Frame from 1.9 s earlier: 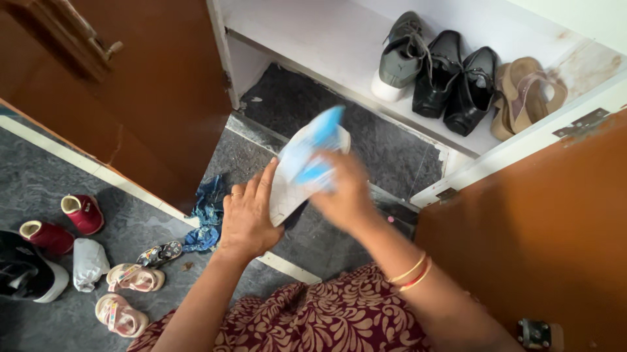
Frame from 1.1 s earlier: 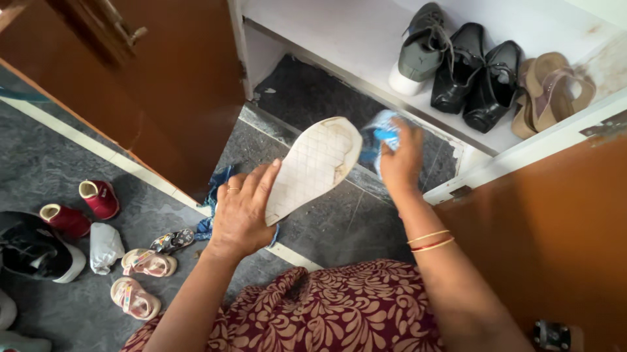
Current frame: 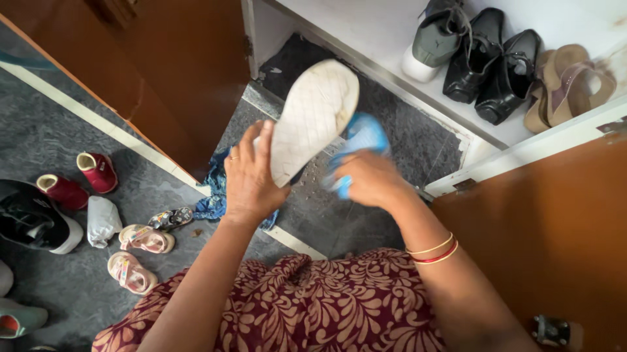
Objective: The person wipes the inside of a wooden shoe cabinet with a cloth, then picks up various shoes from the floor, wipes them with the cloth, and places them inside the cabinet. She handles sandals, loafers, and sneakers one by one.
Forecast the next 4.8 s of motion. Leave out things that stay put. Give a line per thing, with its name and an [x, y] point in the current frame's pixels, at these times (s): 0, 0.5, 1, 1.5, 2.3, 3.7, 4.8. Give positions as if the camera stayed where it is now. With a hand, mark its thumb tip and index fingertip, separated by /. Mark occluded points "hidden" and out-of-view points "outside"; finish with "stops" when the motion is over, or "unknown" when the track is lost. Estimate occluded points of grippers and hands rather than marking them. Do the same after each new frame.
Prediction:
grey sneaker with blue stripe: [309, 125] [309, 102] [338, 151] [345, 174] [296, 123] [296, 102] [280, 100]
blue and white striped cloth: [358, 149] [318, 155] [385, 116] [423, 107] [319, 154] [325, 158] [315, 157]
left hand: [280, 181]/[267, 120] [303, 172]/[243, 106] [313, 198]/[311, 143] [303, 209]/[317, 168] [276, 169]/[294, 158] [287, 138]/[272, 117] [280, 130]/[253, 110]
right hand: [348, 179]/[328, 171] [319, 175]/[316, 147] [367, 136]/[381, 106] [400, 118]/[421, 88] [322, 174]/[319, 150] [302, 191]/[300, 162] [297, 200]/[283, 183]

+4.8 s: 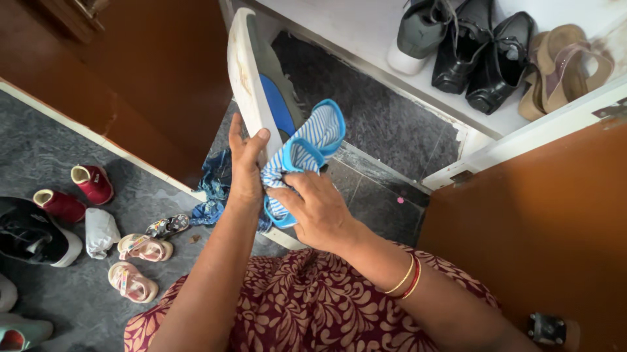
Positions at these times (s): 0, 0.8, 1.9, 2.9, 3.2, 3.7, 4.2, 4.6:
grey sneaker with blue stripe: [265, 103] [256, 102] [333, 66] [370, 14] outside outside outside [393, 3]
blue and white striped cloth: [302, 158] [338, 150] [333, 168] [324, 193] [338, 179] [343, 179] [348, 182] [350, 181]
left hand: [265, 133]/[239, 114] [230, 124]/[264, 109] [280, 140]/[277, 128] [289, 57]/[294, 42] outside/[351, 3] [390, 53]/outside [389, 46]/outside [340, 143]/[339, 113]
right hand: [287, 203]/[271, 187] [326, 163]/[325, 152] [316, 160]/[329, 144] [326, 182]/[322, 170] [344, 171]/[344, 165] [350, 174]/[347, 162] [349, 171]/[347, 159] [356, 177]/[351, 150]

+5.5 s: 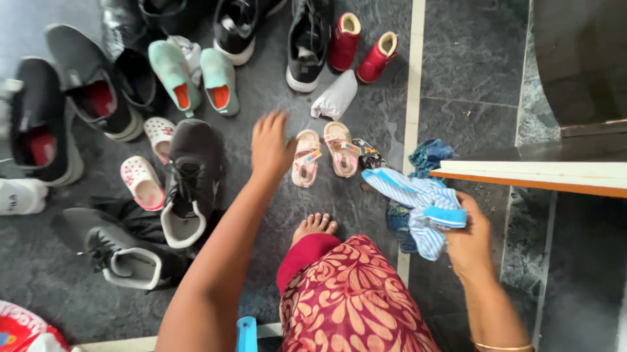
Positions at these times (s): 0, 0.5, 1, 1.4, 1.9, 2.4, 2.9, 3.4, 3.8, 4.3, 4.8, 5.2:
blue and white striped cloth: [421, 207] [441, 242] [573, 329] outside outside outside outside outside outside outside outside outside
black sneaker with white sole: [308, 44] [308, 58] [452, 184] outside [539, 324] outside outside outside outside outside [568, 292] [572, 315]
left hand: [295, 140]/[286, 113] [314, 108]/[307, 103] [396, 259]/[387, 243] outside [611, 302]/[585, 329] outside/[601, 350] outside outside outside/[602, 331] outside outside/[592, 346] [564, 341]/outside
right hand: [433, 219]/[442, 196] [454, 251]/[471, 230] outside outside outside outside outside outside outside outside outside outside

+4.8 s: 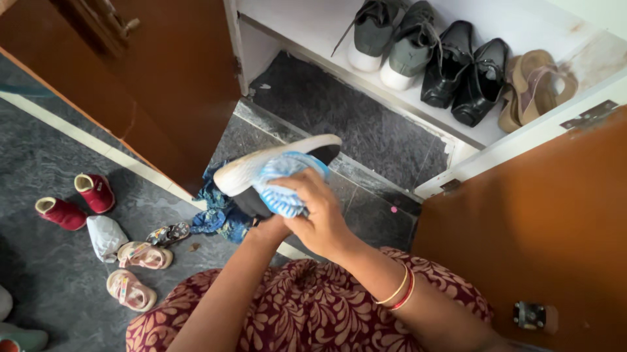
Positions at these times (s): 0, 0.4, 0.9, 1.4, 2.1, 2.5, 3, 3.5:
blue and white striped cloth: [287, 182] [321, 163] [376, 135] [356, 131] [288, 197] [323, 180] [377, 158] [364, 145]
black sneaker with white sole: [274, 171] [274, 182] [270, 162] [305, 147] [283, 129] [307, 124] [334, 138] [305, 170]
left hand: [316, 189]/[317, 174] [287, 195]/[281, 163] [294, 181]/[288, 163] [284, 167]/[298, 164] [247, 151]/[275, 143] [262, 148]/[290, 139] [313, 167]/[323, 159] [339, 194]/[336, 171]
right hand: [293, 202]/[288, 179] [310, 183]/[307, 167] [375, 138]/[379, 118] [348, 152]/[358, 123] [304, 197]/[304, 174] [326, 187]/[335, 161] [370, 158]/[385, 139] [362, 156]/[367, 138]

